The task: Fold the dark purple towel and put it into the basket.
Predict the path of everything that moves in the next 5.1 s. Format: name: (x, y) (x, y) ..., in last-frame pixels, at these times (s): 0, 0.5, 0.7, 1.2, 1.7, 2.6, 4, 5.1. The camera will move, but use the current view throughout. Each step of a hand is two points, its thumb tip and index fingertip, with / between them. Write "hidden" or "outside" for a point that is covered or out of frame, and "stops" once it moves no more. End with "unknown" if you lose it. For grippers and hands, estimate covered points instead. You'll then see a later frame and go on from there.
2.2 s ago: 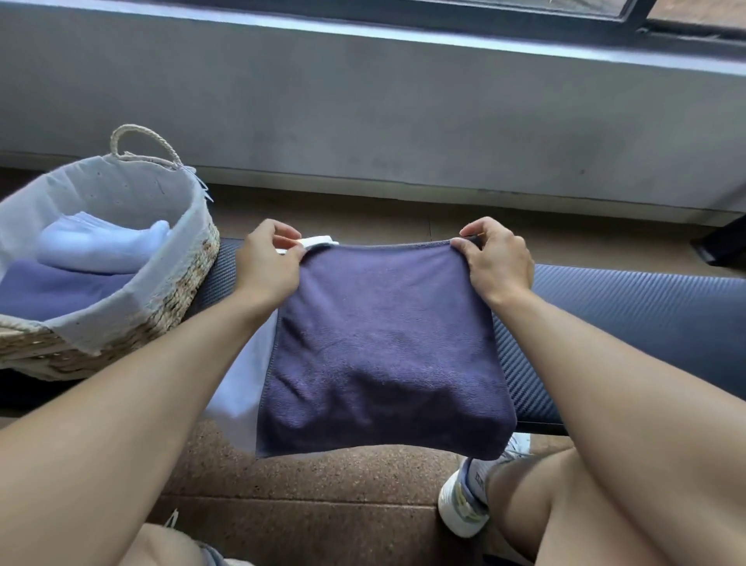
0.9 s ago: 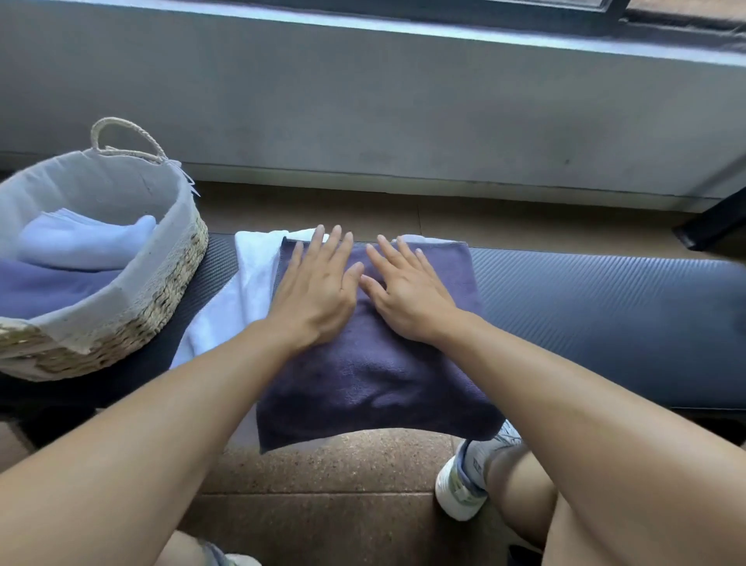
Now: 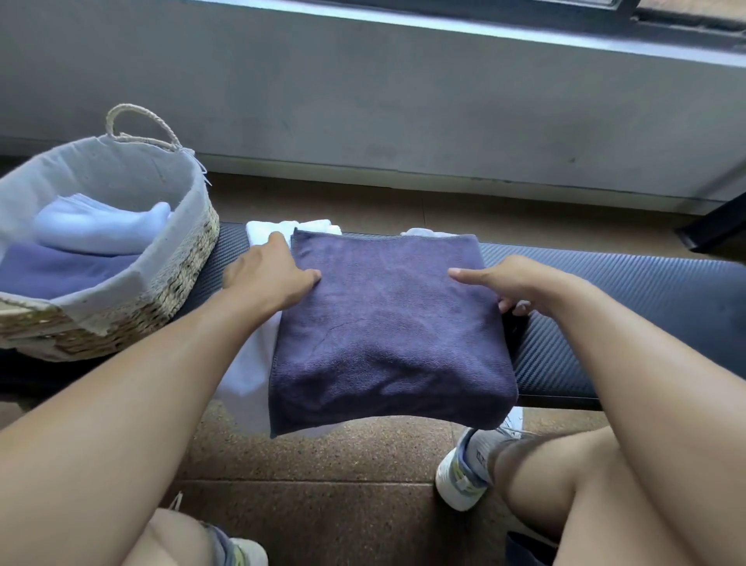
dark purple towel: (392, 327) (393, 325) (375, 325) (341, 358) (340, 337) (348, 323) (383, 363) (387, 379)
left hand: (316, 273)/(282, 258) (358, 301)/(352, 289) (372, 325)/(367, 303) (306, 288)/(313, 276) (304, 258)/(295, 233) (331, 234)/(345, 240) (361, 268)/(404, 282) (371, 248)/(368, 317)
right hand: (448, 274)/(486, 294) (463, 280)/(442, 260) (395, 273)/(370, 245) (303, 333)/(307, 324) (348, 275)/(367, 260) (390, 263)/(369, 212) (368, 295)/(375, 284) (383, 339)/(411, 303)

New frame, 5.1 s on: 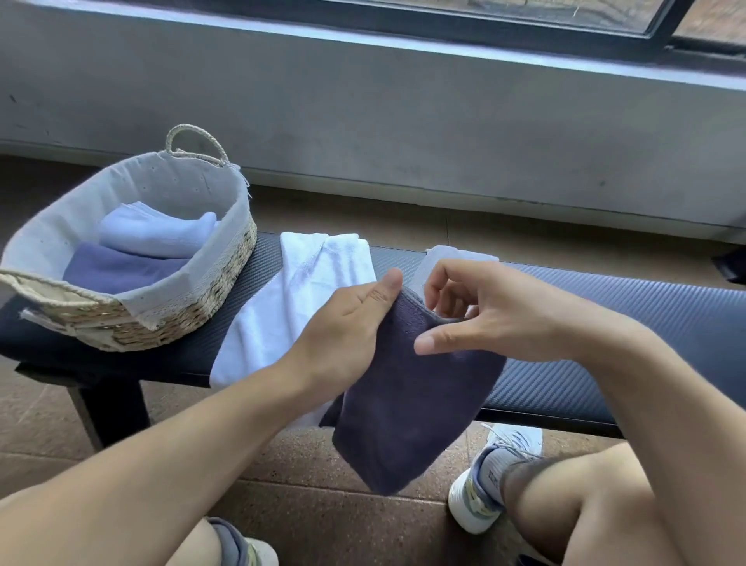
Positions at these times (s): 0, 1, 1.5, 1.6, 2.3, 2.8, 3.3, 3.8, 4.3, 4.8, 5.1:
dark purple towel: (410, 385) (454, 320) (436, 357) (435, 360) (436, 374) (436, 368) (437, 362) (436, 359) (432, 358) (427, 358) (426, 361)
left hand: (401, 262)/(394, 327) (355, 294)/(359, 294) (362, 285)/(356, 287) (366, 286)/(365, 291) (362, 285)/(369, 294) (375, 300)/(365, 297) (364, 296)/(361, 315) (359, 295)/(337, 307) (361, 298)/(359, 297) (349, 306)/(361, 312) (348, 307)/(359, 313)
right hand: (409, 345)/(435, 315) (529, 242)/(543, 269) (463, 274)/(474, 266) (400, 300)/(403, 291) (377, 320)/(398, 307) (379, 290)/(386, 275) (492, 328)/(510, 322) (509, 333)/(512, 319) (497, 345)/(518, 333) (511, 317)/(513, 310) (510, 327)/(522, 317)

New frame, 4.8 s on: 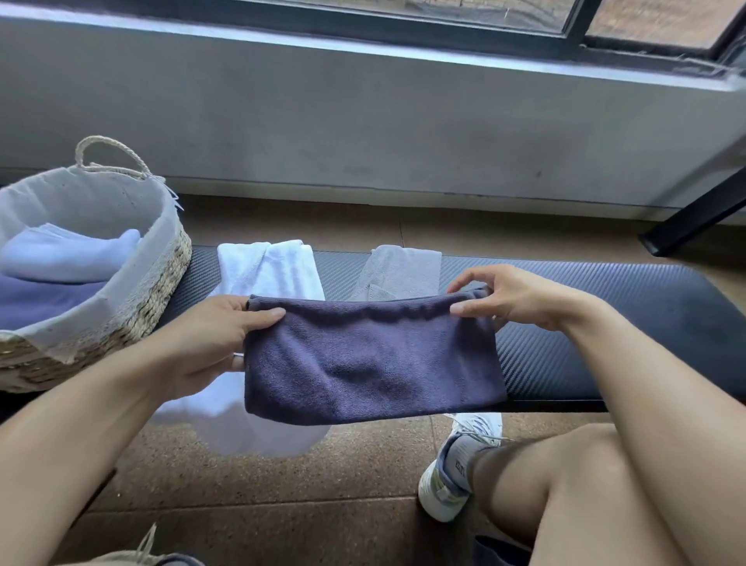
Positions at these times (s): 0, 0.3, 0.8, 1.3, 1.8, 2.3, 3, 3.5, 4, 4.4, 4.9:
dark purple towel: (373, 359) (373, 362) (375, 358) (366, 355) (344, 368) (345, 379) (330, 365) (313, 352) (317, 356) (349, 343) (358, 339)
light grey towel: (399, 278) (399, 278) (399, 278) (399, 278) (399, 278) (399, 278) (399, 278) (399, 278) (396, 292) (425, 300) (480, 325)
left hand: (287, 315)/(301, 320) (287, 317)/(300, 322) (283, 294)/(296, 319) (315, 270)/(311, 301) (304, 257)/(337, 298) (309, 262)/(329, 303) (317, 335)/(293, 316) (303, 304)/(276, 297) (291, 320)/(273, 310) (367, 394)/(339, 324) (375, 411)/(352, 317)
right hand: (450, 310)/(454, 303) (452, 320)/(462, 308) (448, 293)/(459, 307) (360, 240)/(395, 253) (296, 288)/(317, 285) (281, 306)/(308, 291) (332, 313)/(323, 268) (350, 337)/(363, 326) (372, 345)/(369, 317) (448, 325)/(435, 314) (473, 293)/(456, 289)

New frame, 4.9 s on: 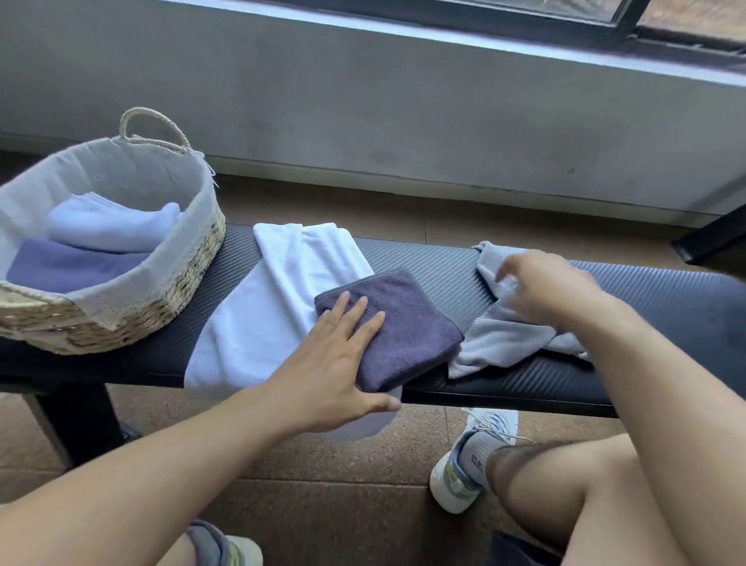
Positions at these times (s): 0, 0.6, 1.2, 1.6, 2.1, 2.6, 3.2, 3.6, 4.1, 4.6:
dark purple towel: (392, 327) (379, 328) (419, 279) (379, 274) (382, 267) (397, 326) (384, 327) (376, 319) (378, 324) (382, 325)
white towel: (280, 313) (280, 313) (266, 317) (254, 304) stops
light grey towel: (519, 321) (531, 300) stops
left hand: (406, 399)/(385, 305) (313, 319)/(313, 261) (238, 318)/(238, 314) (337, 238)/(346, 274) (370, 278)/(355, 265) (393, 318)/(373, 274) (383, 372)/(359, 278) (350, 349)/(353, 299) (350, 345)/(358, 293) (374, 318)/(366, 271)
right hand: (508, 288)/(490, 283) (384, 332)/(402, 322) (404, 279)/(424, 262) (386, 257)/(379, 264) (396, 263)/(415, 265) (405, 288)/(403, 268) (385, 286)/(388, 248) (375, 310)/(372, 273) (374, 302)/(373, 265) (378, 294)/(383, 262)

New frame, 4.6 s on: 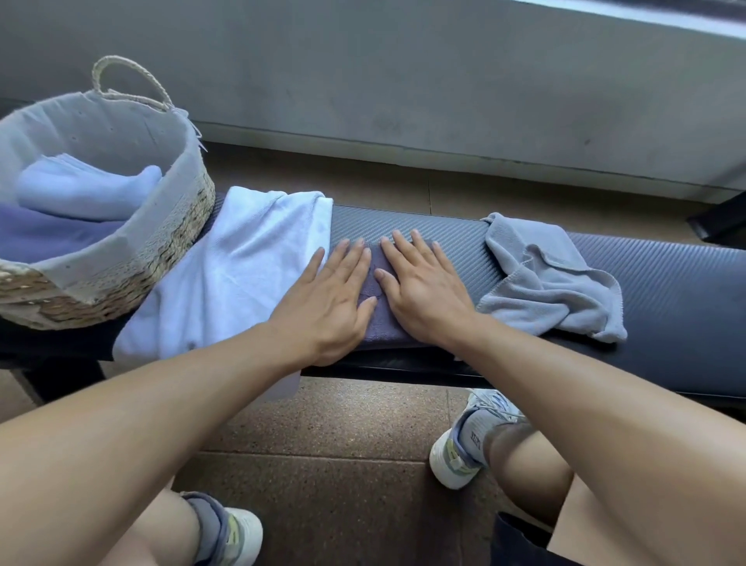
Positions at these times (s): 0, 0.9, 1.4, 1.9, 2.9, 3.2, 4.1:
dark purple towel: (382, 301) (402, 290) (407, 280) (389, 295) (403, 302) (398, 303) (391, 285)
left hand: (374, 294)/(366, 244) (401, 314)/(372, 244) (404, 307)/(391, 245) (374, 283)/(369, 256) (376, 279)/(337, 304) (363, 273)/(344, 282) (346, 305)/(357, 267)
right hand: (379, 269)/(385, 235) (388, 275)/(418, 276) (401, 256)/(401, 248) (415, 301)/(407, 264) (432, 306)/(432, 291) (424, 277)/(429, 274) (436, 296)/(421, 261)

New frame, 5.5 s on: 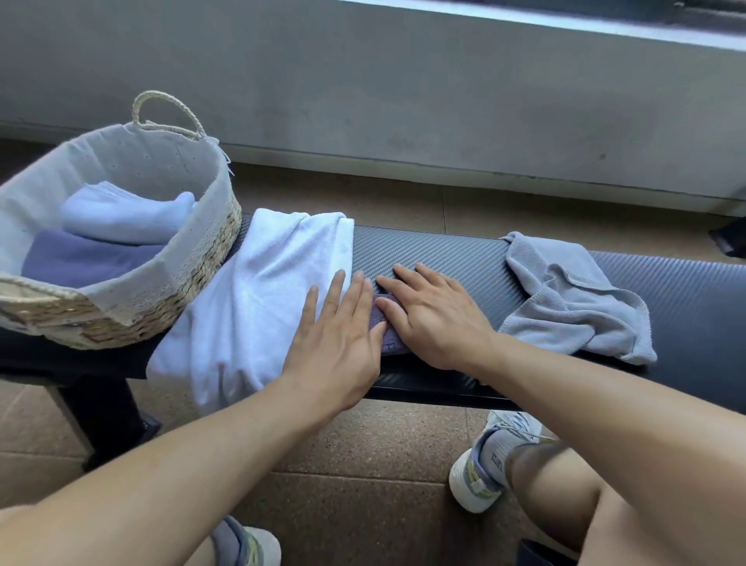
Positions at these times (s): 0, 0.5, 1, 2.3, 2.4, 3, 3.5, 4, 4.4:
dark purple towel: (389, 324) (383, 327) (380, 323) (405, 304) (403, 300) (385, 303) (321, 255) (161, 113) (140, 155)
left hand: (380, 320)/(366, 277) (379, 320)/(365, 279) (377, 319)/(364, 278) (403, 320)/(391, 304) (405, 316)/(395, 303) (362, 246)/(353, 246) (253, 168)/(244, 179) (222, 217)/(206, 212) (213, 218)/(188, 211)
right hand: (382, 299)/(381, 273) (379, 300)/(382, 273) (378, 299)/(384, 271) (417, 295)/(413, 238) (415, 271)/(413, 224) (395, 289)/(380, 278) (333, 248)/(316, 241) (172, 100)/(163, 94) (140, 140)/(155, 136)

